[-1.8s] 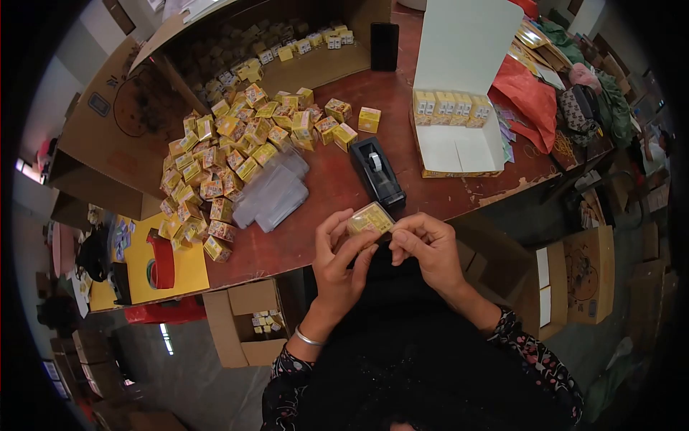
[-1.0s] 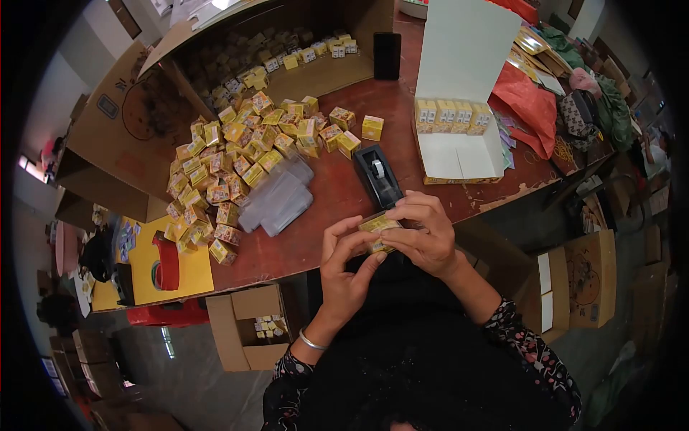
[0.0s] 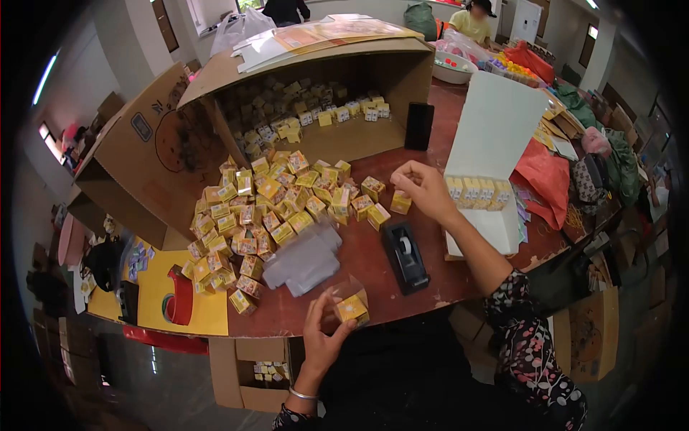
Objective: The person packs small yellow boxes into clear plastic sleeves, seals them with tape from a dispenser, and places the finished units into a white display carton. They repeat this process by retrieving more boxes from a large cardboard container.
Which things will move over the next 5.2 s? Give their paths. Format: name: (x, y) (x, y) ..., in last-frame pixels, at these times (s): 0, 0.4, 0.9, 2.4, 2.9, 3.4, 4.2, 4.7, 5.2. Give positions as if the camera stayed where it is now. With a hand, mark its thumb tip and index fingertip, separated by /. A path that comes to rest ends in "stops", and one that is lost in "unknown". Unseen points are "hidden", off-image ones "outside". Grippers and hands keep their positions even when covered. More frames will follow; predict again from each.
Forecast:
clear plastic sleeve with yellow box: (350, 306) (314, 302) hidden hidden hidden hidden (273, 297) (312, 327) (368, 327)
yellow and white keychain cube: hidden hidden hidden hidden hidden hidden (330, 108) (459, 219) (499, 293)
bunch of yellow and white cubes: (353, 111) (353, 111) (338, 116) (349, 142) (354, 169) (339, 159) (371, 150) stops
left hand: (353, 320)/(329, 291) (319, 308)/(282, 293) (308, 262)/(280, 258) (297, 248)/(276, 247) (291, 243)/(271, 245) (285, 252)/(265, 253) (261, 306)/(247, 288) (299, 336)/(283, 307) (355, 319)/(375, 294)
right hand: (395, 177)/(395, 178) (358, 111)/(370, 103) (340, 96)/(343, 90) (318, 99)/(329, 96) (335, 109)/(342, 105) (326, 87)/(334, 86) (331, 113)/(331, 100) (469, 225)/(457, 202) (510, 297)/(495, 286)

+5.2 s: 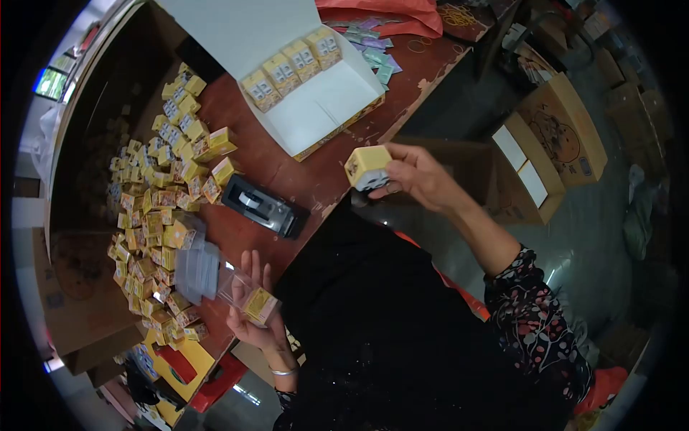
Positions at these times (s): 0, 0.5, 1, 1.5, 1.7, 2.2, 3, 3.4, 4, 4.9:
clear plastic sleeve with yellow box: (253, 302) (245, 258) (267, 303) (274, 352) (276, 371) (264, 389) (267, 395) (267, 344) (284, 346) (327, 352)
yellow and white keychain cube: (368, 168) (298, 189) (294, 222) (276, 287) (271, 325) (239, 344) (227, 392) (230, 343) (256, 352) (318, 344)
left hand: (231, 308)/(239, 264) (219, 263)/(237, 227) (254, 315)/(242, 287) (242, 361)/(249, 318) (239, 375)/(259, 335) (250, 408)/(253, 360) (236, 403)/(237, 372) (262, 355)/(235, 320) (279, 350)/(230, 321) (307, 345)/(299, 336)
right hand: (384, 166)/(361, 159) (310, 190)/(296, 185) (313, 233)/(294, 200) (303, 289)/(261, 272) (297, 312)/(252, 325) (283, 334)/(266, 325) (253, 391)/(207, 395) (242, 344)/(198, 320) (267, 353)/(232, 343) (318, 337)/(313, 331)

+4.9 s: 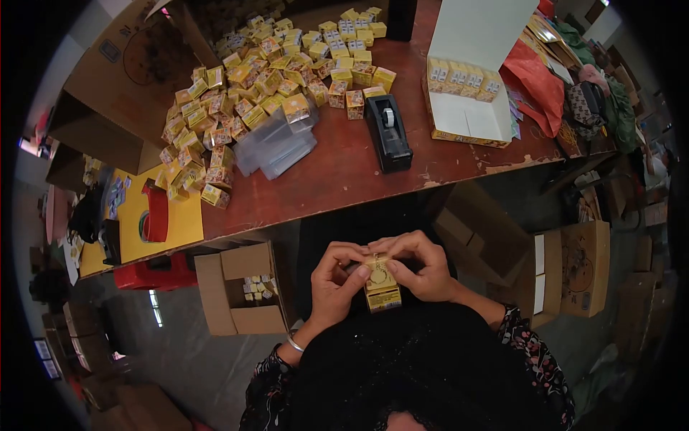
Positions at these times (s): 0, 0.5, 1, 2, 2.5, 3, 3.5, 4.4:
clear plastic sleeve with yellow box: (381, 287) (386, 293) (388, 289) (389, 286) (392, 216) (392, 206) (384, 198) (387, 193)
yellow and white keychain cube: (379, 274) (386, 283) (388, 283) (389, 281) (395, 206) (397, 196) (386, 187) (389, 186)
left hand: (365, 269)/(363, 256) (378, 283)/(378, 271) (381, 276)/(382, 266) (382, 300)/(387, 276) (387, 218)/(393, 200) (387, 198)/(396, 184) (378, 197)/(382, 179) (386, 216)/(384, 200)
right hand: (387, 265)/(385, 257) (389, 282)/(391, 267) (394, 272)/(394, 268) (402, 292)/(399, 278) (413, 145)/(414, 146) (406, 154)/(406, 157) (423, 159)/(423, 158) (400, 196)/(412, 172)

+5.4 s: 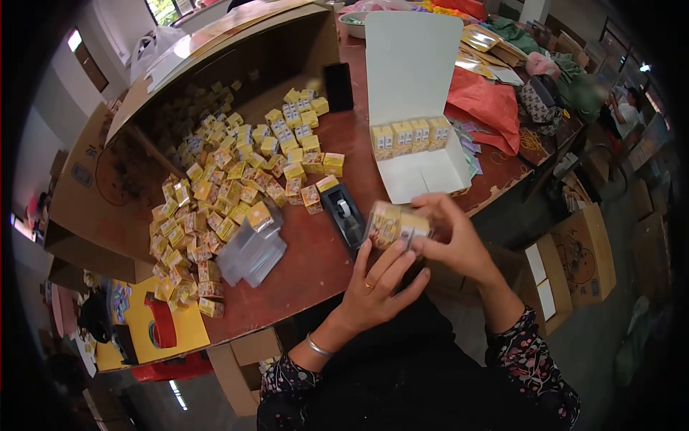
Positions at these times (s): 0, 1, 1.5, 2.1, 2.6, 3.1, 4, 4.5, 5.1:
clear plastic sleeve with yellow box: (398, 228) (386, 154) stops
yellow and white keychain cube: (412, 231) (385, 146) stops
small yellow printed box: (259, 217) (259, 217) (259, 217) (259, 217) (259, 217) (259, 217) (259, 217) (298, 227) (296, 278)
clear plastic sleeve: hidden hidden hidden hidden (255, 232) (254, 249) (318, 328) (309, 317) (296, 349)
left hand: (403, 275)/(424, 272) (318, 244)/(309, 227) (253, 248)/(238, 232) (258, 245)/(242, 227) (245, 228)/(231, 220) (242, 251)/(236, 240) (319, 334)/(316, 313) (286, 332)/(304, 315) (279, 356)/(268, 332)
right hand: (414, 244)/(414, 205) (396, 163)/(380, 141) (362, 225)/(355, 209) (264, 228)/(247, 211) (285, 237)/(268, 216) (273, 250)/(260, 228) (342, 242)/(334, 237) (302, 233)/(289, 213) (316, 299)/(325, 278)

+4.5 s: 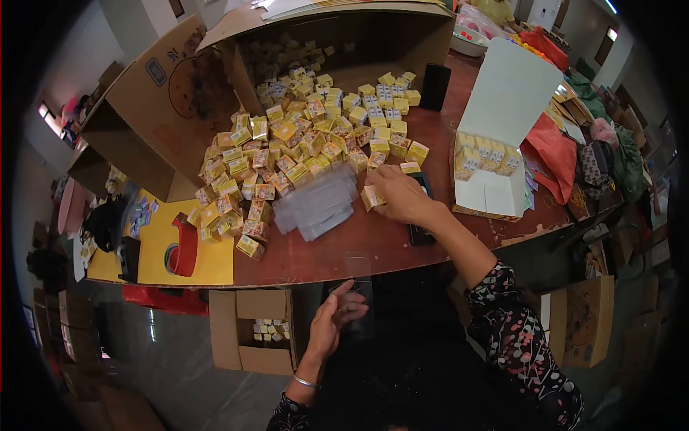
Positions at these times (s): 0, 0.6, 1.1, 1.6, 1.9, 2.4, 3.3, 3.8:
small yellow printed box: (372, 197) (355, 245) (361, 243) (350, 239) (356, 268) (356, 277) (373, 321) (379, 325)
clear plastic sleeve: (358, 286) (339, 313) (329, 311) (334, 298) (355, 297) (363, 296) (374, 322) (380, 330)
left hand: (332, 294)/(351, 283) (322, 315)/(314, 288) (314, 311)/(304, 287) (333, 304)/(314, 277) (351, 305)/(331, 272) (356, 298)/(338, 265) (371, 325)/(367, 317) (370, 320)/(372, 311)
right hand: (377, 205)/(372, 181) (366, 271)/(384, 253) (373, 261)/(347, 219) (359, 254)/(353, 222) (367, 282)/(353, 260) (377, 292)/(372, 243) (380, 322)/(381, 311) (382, 318)/(383, 314)

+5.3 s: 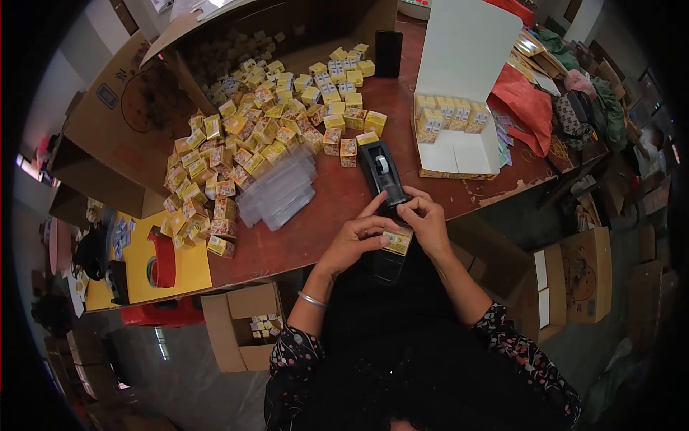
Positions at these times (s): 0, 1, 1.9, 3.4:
small yellow printed box: (396, 240) (383, 230) (335, 249) (305, 230)
clear plastic sleeve: (392, 256) (384, 235) (348, 267) (307, 233)
left hand: (387, 241)/(398, 228) (384, 252)/(390, 242) (330, 255)/(319, 232) (300, 238)/(291, 225)
right hand: (399, 208)/(400, 210) (399, 244)/(393, 233) (417, 201)/(414, 191) (373, 58)/(399, 52)

